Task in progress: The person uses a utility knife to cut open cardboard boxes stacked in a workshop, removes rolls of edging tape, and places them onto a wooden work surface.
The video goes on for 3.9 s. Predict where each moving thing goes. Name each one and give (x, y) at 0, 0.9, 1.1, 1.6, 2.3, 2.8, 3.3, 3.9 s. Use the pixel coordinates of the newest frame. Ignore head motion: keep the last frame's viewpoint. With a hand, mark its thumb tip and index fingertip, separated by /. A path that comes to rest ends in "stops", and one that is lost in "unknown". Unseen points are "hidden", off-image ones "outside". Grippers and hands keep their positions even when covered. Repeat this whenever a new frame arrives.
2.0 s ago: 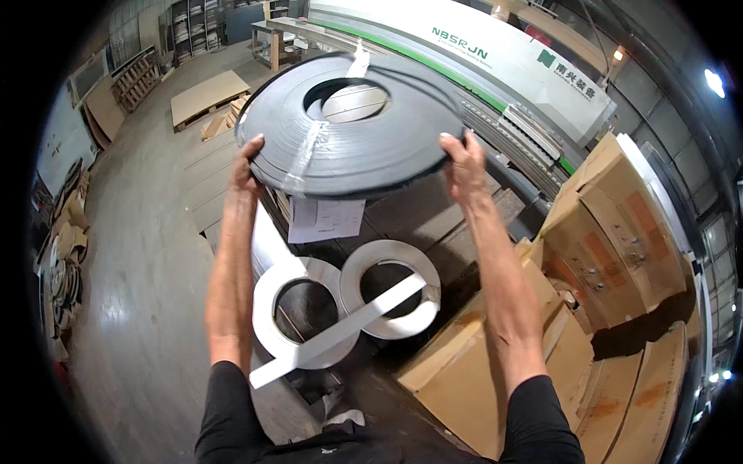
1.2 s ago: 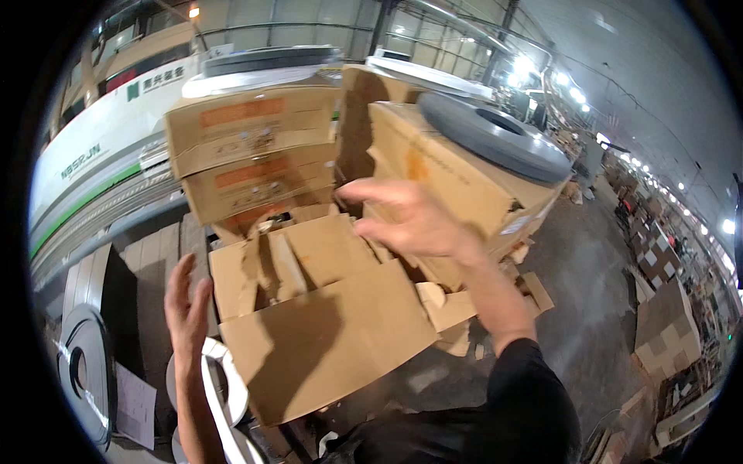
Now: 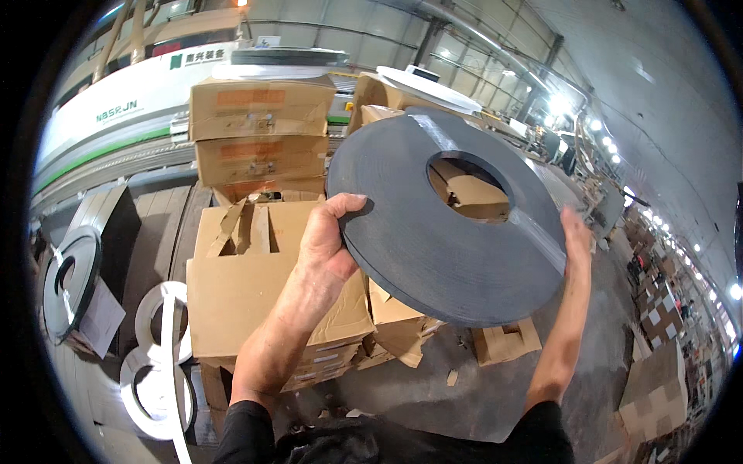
grey edging tape roll: (448, 213) (108, 253) (64, 258) (66, 277) stops
grey edging tape roll: hidden hidden hidden (346, 116) (452, 147) (439, 178) (451, 183) (238, 239)
left hand: (363, 194)/(375, 185) (72, 314)/(77, 305) unknown
right hand: (565, 206)/(565, 207) (162, 174)/(160, 180) (97, 193)/(96, 199) (208, 207)/(205, 193) (450, 131)/(458, 150) (454, 147)/(456, 163) (548, 202)/(539, 201) (479, 203)/(463, 187)

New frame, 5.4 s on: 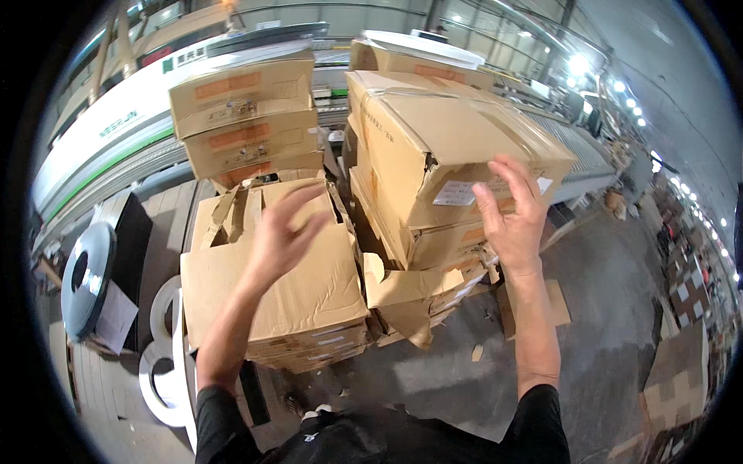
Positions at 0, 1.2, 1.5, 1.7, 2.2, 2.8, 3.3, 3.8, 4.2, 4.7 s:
left hand: (323, 216)/(322, 190) (371, 271)/(354, 241) (297, 449)/(290, 446) outside outside unknown
right hand: (479, 188)/(492, 167) (430, 147)/(444, 119) (443, 174)/(454, 156) (269, 309)/(275, 287) (127, 449)/(114, 442) unknown

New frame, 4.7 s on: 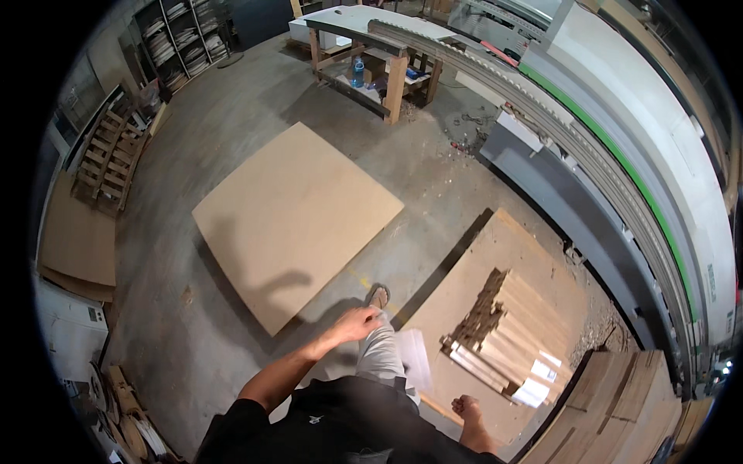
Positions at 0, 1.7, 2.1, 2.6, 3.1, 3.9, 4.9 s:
red and black utility knife: hidden (450, 148) (408, 144) (391, 197) (368, 382) outside hidden
left hand: (381, 323)/(378, 316) (436, 162)/(424, 164) (423, 144)/(419, 149) (392, 193)/(386, 193) (368, 381)/(358, 382) outside unknown
right hand: (459, 397)/(462, 401) (450, 149)/(449, 146) (415, 131)/(416, 136) (404, 179)/(405, 186) (354, 355)/(354, 357) outside unknown

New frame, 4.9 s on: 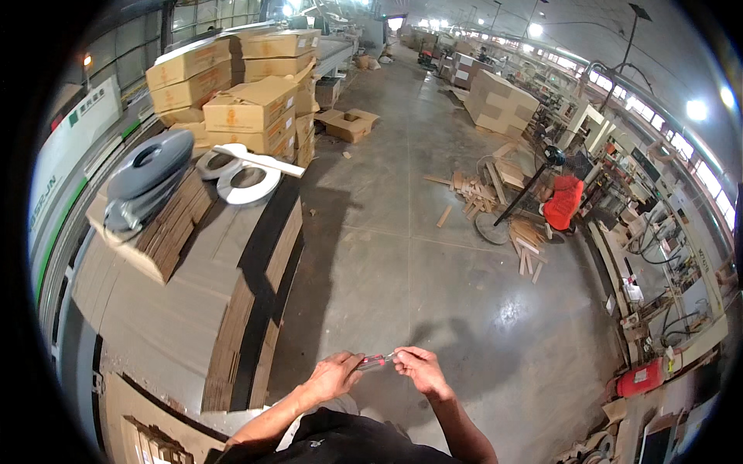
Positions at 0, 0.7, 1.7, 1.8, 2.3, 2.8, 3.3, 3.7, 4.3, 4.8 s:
red and black utility knife: (371, 362) (359, 155) (296, 21) (297, 19) (298, 21) (279, 23) (256, 36) (274, 33) (276, 31) (283, 29)
left hand: (360, 376)/(362, 358) (352, 159)/(353, 153) (283, 25)/(281, 24) (285, 24)/(284, 24) (286, 25)/(286, 26) (267, 28)/(266, 28) (247, 45)/(244, 42) (264, 45)/(261, 42) (265, 38)/(263, 39) (273, 38)/(272, 39)
right hand: (401, 355)/(395, 353) (375, 161)/(371, 166) (310, 44)/(311, 37) (307, 41)/(307, 34) (305, 39)/(303, 34) (305, 38)/(305, 32) (287, 37)/(282, 32) (280, 36)/(273, 34) (265, 33)/(265, 37) (297, 2)/(295, 6)

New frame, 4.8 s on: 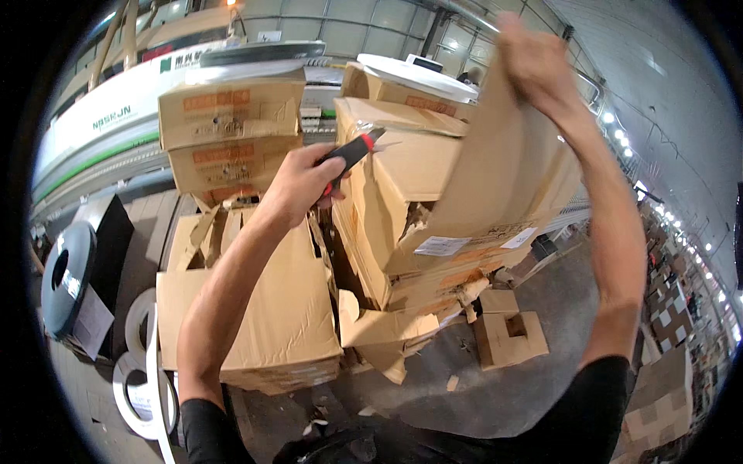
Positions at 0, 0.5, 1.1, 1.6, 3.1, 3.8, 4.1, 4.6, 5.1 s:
red and black utility knife: (351, 153) (385, 135) (424, 143) (427, 144) (260, 284) (258, 303) stops
large taped cardboard box: (447, 191) (466, 199) (465, 206) (462, 226) (453, 219) (468, 200) (468, 202) (464, 225) (415, 217)
white edging tape roll: hidden (469, 203) (469, 203) (469, 203) (469, 203) (469, 217) (450, 200) (502, 232) (519, 278)
left hand: (344, 163)/(353, 162) (408, 181)/(395, 145) (417, 190)/(412, 163) (421, 178)/(412, 160) (261, 303)/(248, 281) (444, 193)/(443, 166) (450, 173)/(442, 165) (445, 185)/(435, 176) (456, 301)/(474, 268)
right hand: (511, 36)/(509, 63) (550, 422)/(566, 358) (524, 357)/(528, 341) (500, 398)/(501, 394) (486, 206)/(491, 186) (484, 199)/(485, 193) (436, 162)/(434, 154) (497, 273)/(500, 219) (565, 329)/(557, 299)

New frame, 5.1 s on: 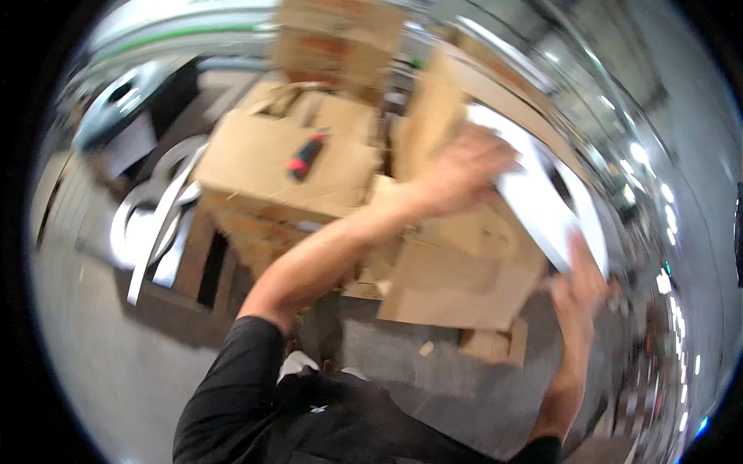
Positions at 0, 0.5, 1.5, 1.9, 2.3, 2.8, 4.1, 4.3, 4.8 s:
white edging tape roll: (548, 197) (538, 321) (105, 238) (110, 197) (103, 195) (110, 190) (113, 201) (117, 201) (101, 217)
long white-faced board strip: (160, 226) (160, 226) (160, 226) (160, 226) (160, 226) (169, 221) (90, 256) (81, 193) (76, 180)
left hand: (492, 196)/(516, 161) (534, 331)/(531, 301) (70, 276)/(63, 269) (72, 213)/(68, 202) (69, 192)/(71, 177) (163, 281)/(159, 243) (53, 293)/(59, 275) unknown
right hand: (572, 278)/(575, 235) (647, 341)/(658, 333) (101, 196)/(88, 191) (105, 165)/(100, 152) (84, 173)/(85, 163) (87, 159)/(93, 149) (91, 157)/(96, 153) (88, 172)/(91, 159) (73, 204)/(72, 188)

